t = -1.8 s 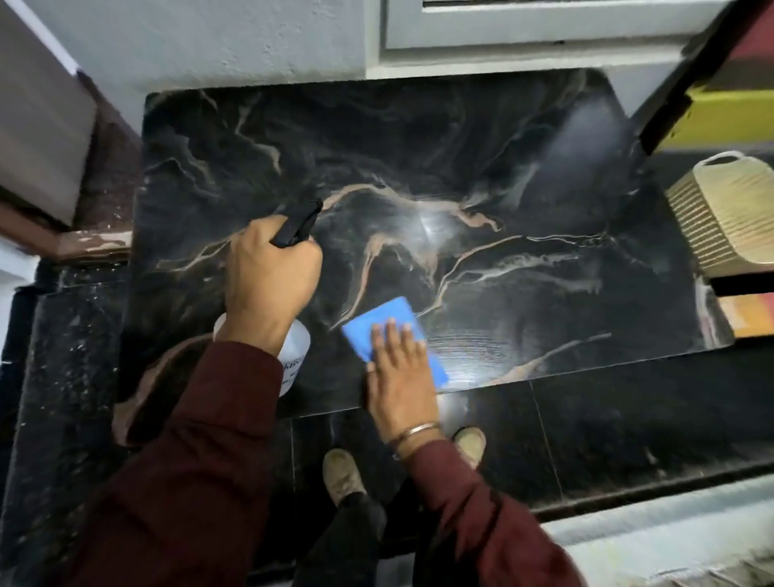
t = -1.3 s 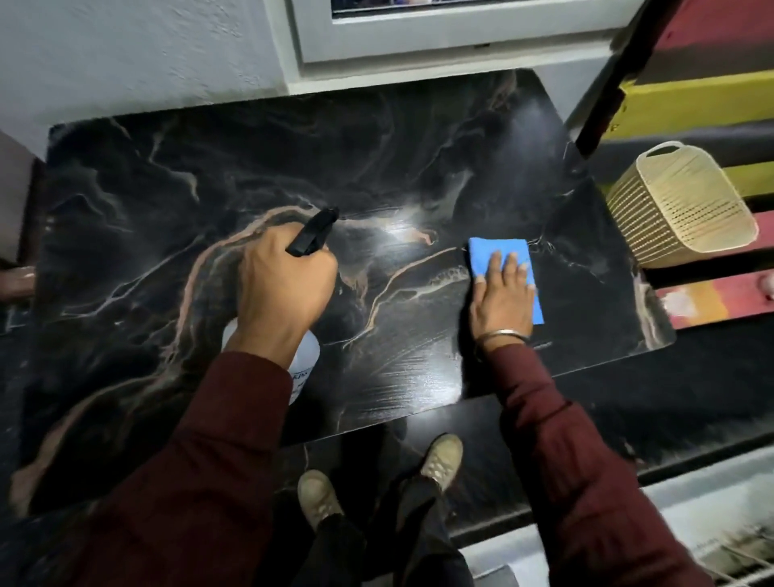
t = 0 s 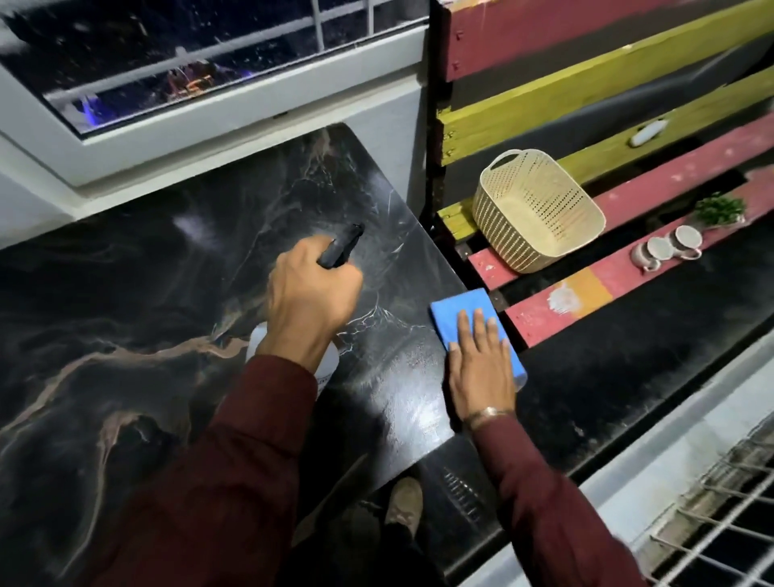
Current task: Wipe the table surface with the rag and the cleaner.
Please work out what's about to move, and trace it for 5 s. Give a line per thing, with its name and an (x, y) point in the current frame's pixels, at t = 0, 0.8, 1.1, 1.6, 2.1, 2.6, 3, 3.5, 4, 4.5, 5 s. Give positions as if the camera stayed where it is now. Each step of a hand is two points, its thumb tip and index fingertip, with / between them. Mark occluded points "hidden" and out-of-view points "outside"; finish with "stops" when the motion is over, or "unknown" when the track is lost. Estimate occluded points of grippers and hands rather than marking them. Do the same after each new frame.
white spray bottle with black trigger: (308, 329) (280, 258) (272, 232) (283, 245) (250, 296) (246, 309) (312, 278) (471, 203) (560, 158) (550, 156) (510, 189)
blue rag: (474, 329) (361, 202) (339, 150) (363, 216) (391, 313) (422, 281) (456, 243) (572, 191) (638, 170) (619, 182) (560, 205)
left hand: (338, 264)/(329, 273) (297, 162)/(294, 176) (289, 126)/(289, 139) (298, 136)/(298, 148) (253, 176)/(253, 194) (209, 216)/(222, 202) (275, 148)/(265, 148) (593, 16)/(570, 55) (678, 55)/(649, 54) (614, 83)/(604, 82) (554, 142)/(538, 141)
right hand: (456, 346)/(467, 317) (344, 216)/(347, 190) (319, 163)/(323, 138) (354, 232)/(349, 211) (412, 340)/(374, 310) (436, 265)/(422, 262) (504, 220)/(469, 204) (635, 185)/(607, 169) (673, 162)/(666, 157) (647, 171)/(642, 166) (597, 191)/(577, 200)

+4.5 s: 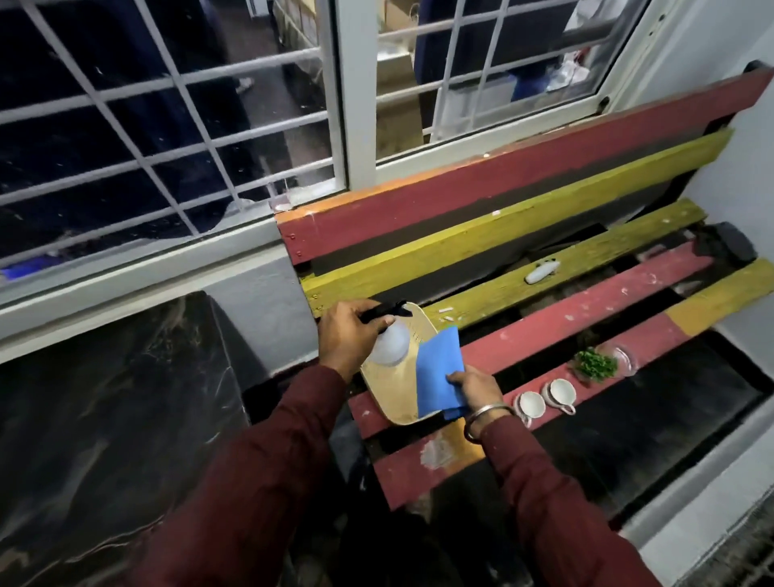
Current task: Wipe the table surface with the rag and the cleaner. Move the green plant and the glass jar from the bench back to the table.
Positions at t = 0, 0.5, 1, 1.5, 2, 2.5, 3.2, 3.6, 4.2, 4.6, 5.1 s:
blue rag: (440, 373) (421, 364) (399, 381) (403, 382) (409, 384) stops
small green potted plant: (594, 366) (594, 366) (594, 366) (594, 366) (594, 366) (594, 366) (594, 366) (602, 364) (600, 367) (601, 335) (591, 282)
clear glass jar: (620, 361) (620, 361) (620, 361) (620, 361) (620, 361) (620, 361) (620, 361) (620, 361) (613, 359) (627, 343) (633, 300)
left hand: (387, 315)/(383, 310) (400, 315)/(390, 309) (401, 322)/(397, 317) (406, 326)/(390, 308) (433, 343)/(422, 304) (574, 362)/(564, 320) (610, 387)/(586, 343) (613, 383)/(592, 339) (605, 377)/(594, 366) (611, 347)/(592, 335) (612, 308)/(577, 293)
right hand: (447, 378)/(444, 373) (439, 365)/(428, 367) (418, 374)/(406, 375) (426, 384)/(411, 356) (476, 379)/(484, 333) (608, 380)/(626, 342) (621, 384)/(648, 354) (607, 373)/(636, 348) (617, 373)/(637, 345) (614, 353)/(644, 339) (617, 320)/(655, 294)

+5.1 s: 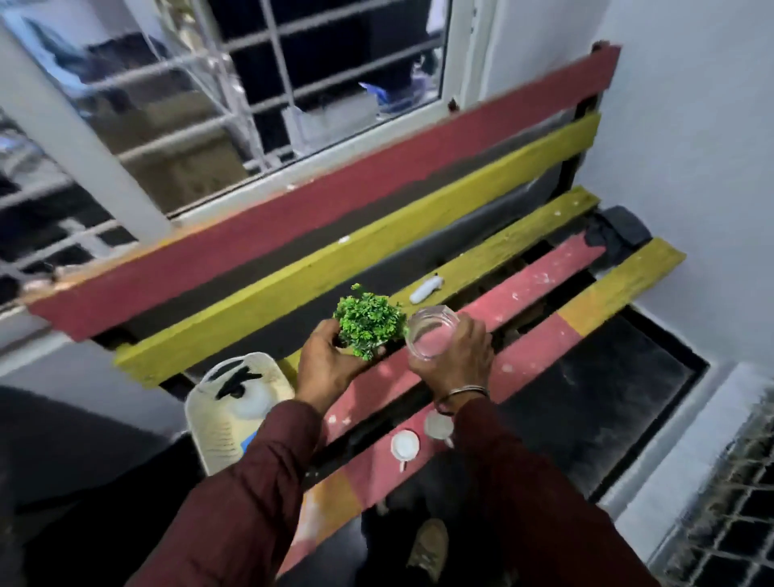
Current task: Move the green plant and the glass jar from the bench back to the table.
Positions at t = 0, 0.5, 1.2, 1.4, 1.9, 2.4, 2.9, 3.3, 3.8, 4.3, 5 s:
small green potted plant: (368, 323) (76, 409) outside outside outside outside outside outside stops
clear glass jar: (432, 333) (213, 375) outside outside outside outside outside outside outside outside outside
left hand: (388, 351)/(362, 336) (105, 467)/(77, 426) outside outside outside outside outside outside outside outside outside
right hand: (410, 360)/(456, 322) (170, 438)/(253, 354) outside outside outside outside outside outside outside outside outside

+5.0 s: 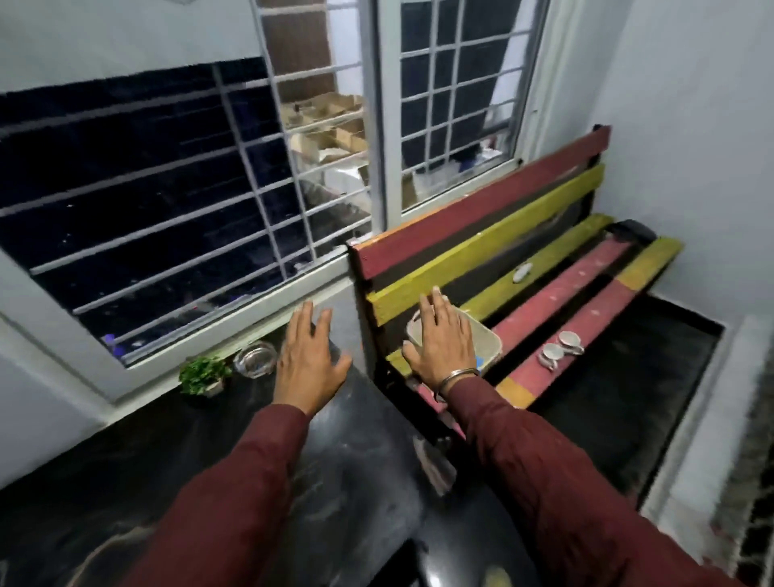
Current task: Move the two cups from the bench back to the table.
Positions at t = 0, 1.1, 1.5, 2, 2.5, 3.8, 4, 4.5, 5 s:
small white cup: (550, 355) (550, 355) (552, 351) (541, 357) (500, 284) (19, 569) outside outside outside
small white cup: (570, 341) (570, 341) (570, 341) (565, 330) (540, 256) (157, 412) (99, 426) (22, 500) (9, 488)
left hand: (346, 354)/(325, 310) (578, 335)/(565, 322) (576, 338)/(548, 325) (562, 346)/(541, 334) (537, 274)/(513, 262) (100, 536)/(6, 571) (17, 558)/outside outside outside
right hand: (407, 345)/(427, 295) (610, 343)/(612, 338) (580, 343)/(584, 326) (567, 336)/(566, 321) (537, 266)/(534, 253) (148, 450)/(161, 404) (81, 464)/(106, 410) outside/(58, 473) outside/(41, 467)

